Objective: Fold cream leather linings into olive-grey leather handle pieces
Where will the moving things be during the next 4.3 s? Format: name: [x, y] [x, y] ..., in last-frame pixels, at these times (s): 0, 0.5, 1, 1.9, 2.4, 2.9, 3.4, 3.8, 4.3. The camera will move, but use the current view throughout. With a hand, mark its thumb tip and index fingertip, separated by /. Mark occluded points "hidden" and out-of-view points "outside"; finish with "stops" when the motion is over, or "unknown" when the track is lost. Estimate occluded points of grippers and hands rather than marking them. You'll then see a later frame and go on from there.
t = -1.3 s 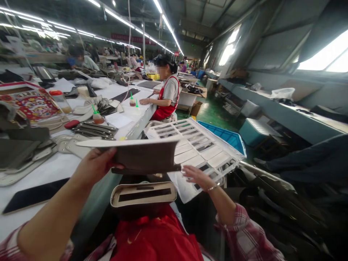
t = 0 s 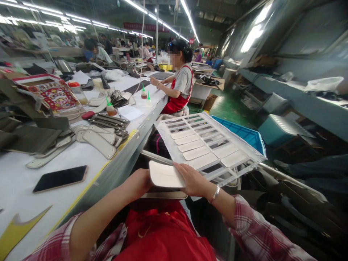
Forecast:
olive-grey leather insert with cream oval base: [166, 178] [165, 174] [183, 162] [187, 169] [173, 161] [170, 181] [163, 178] [159, 180] [146, 185]
olive-grey leather bag body with cream lining: [160, 200] [160, 200] [160, 200] [160, 200] [160, 200] [156, 202] [151, 200] [152, 201] [143, 200]
left hand: [156, 182]/[163, 178] [146, 173]/[147, 165] [169, 181]/[180, 170] [174, 173]/[164, 142] [160, 162]/[160, 158] [159, 187]/[160, 179] [129, 187]/[134, 175] [132, 191]/[142, 184] [120, 171]/[125, 168]
right hand: [180, 188]/[173, 164] [179, 178]/[172, 165] [201, 153]/[192, 156] [193, 153]/[186, 158] [174, 183]/[186, 144] [183, 186]/[177, 163] [177, 190]/[167, 163] [175, 188]/[163, 166] [158, 198]/[148, 173]

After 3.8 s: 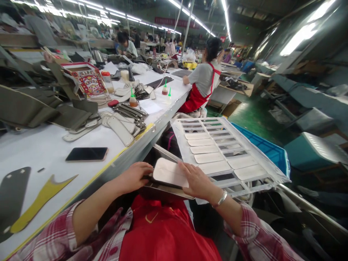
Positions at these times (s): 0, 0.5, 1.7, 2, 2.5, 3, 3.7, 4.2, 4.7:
olive-grey leather insert with cream oval base: [171, 175] [159, 177] [162, 178] [158, 180] [160, 181] [162, 182] [158, 178] [166, 182] [171, 181]
olive-grey leather bag body with cream lining: [166, 192] [157, 189] [158, 183] [155, 183] [158, 185] [161, 185] [160, 180] [171, 187] [172, 183]
left hand: [146, 179]/[155, 175] [138, 159]/[141, 157] [138, 177]/[144, 165] [137, 173]/[144, 160] [137, 179]/[146, 175] [137, 177]/[148, 169] [156, 195]/[163, 187] [149, 189]/[161, 190] [165, 200]/[181, 186]
right hand: [186, 186]/[178, 162] [168, 192]/[162, 166] [172, 190]/[163, 171] [168, 197]/[160, 175] [173, 197]/[162, 176] [174, 197]/[165, 176] [167, 196]/[160, 175] [199, 177]/[192, 185] [192, 184]/[182, 185]

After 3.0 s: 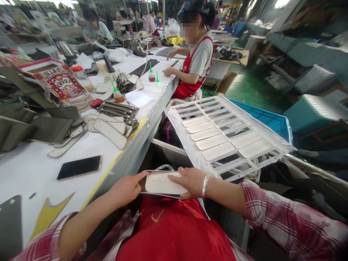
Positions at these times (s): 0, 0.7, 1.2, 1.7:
olive-grey leather insert with cream oval base: [166, 183] [162, 180] [171, 182] [176, 181]
olive-grey leather bag body with cream lining: [165, 192] [160, 185] [170, 190] [172, 187]
left hand: [138, 184]/[148, 172] [162, 200]/[169, 188] [154, 193]/[167, 190] [173, 203]/[188, 183]
right hand: [182, 197]/[168, 176] [175, 197]/[163, 176] [205, 169]/[199, 178] [199, 177]/[189, 179]

